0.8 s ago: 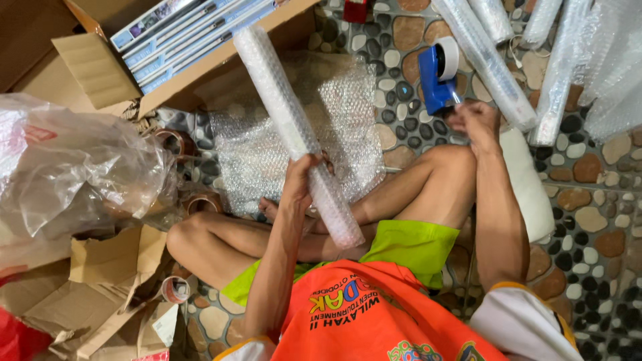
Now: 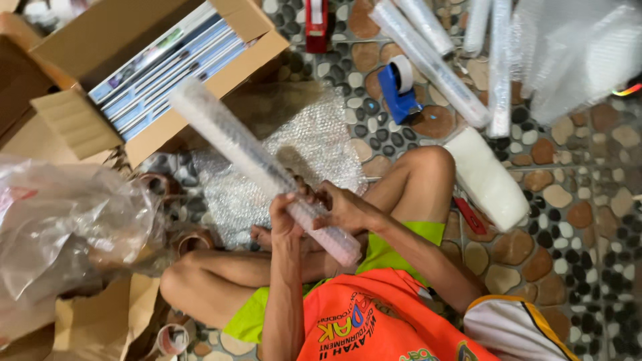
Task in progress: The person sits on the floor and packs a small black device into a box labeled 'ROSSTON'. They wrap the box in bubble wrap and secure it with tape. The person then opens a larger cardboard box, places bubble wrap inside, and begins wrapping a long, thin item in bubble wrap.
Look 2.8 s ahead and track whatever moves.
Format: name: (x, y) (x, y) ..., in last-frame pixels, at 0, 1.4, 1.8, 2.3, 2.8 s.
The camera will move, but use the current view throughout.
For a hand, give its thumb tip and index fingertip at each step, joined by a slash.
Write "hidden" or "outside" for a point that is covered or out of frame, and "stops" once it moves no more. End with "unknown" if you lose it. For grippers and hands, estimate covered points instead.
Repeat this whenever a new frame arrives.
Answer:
long bubble-wrapped package: (266, 172) (482, 66) stops
long thin blue and white box: hidden hidden (170, 36) (299, 169) (292, 168)
left hand: (292, 196)/(300, 188) (163, 68)/(140, 49) (143, 71)/(120, 60) (286, 184)/(284, 168) (281, 186)/(276, 172)
right hand: (311, 229)/(319, 204) (326, 204)/(317, 183) (325, 195)/(319, 191) (325, 195)/(323, 192) (323, 194)/(325, 191)

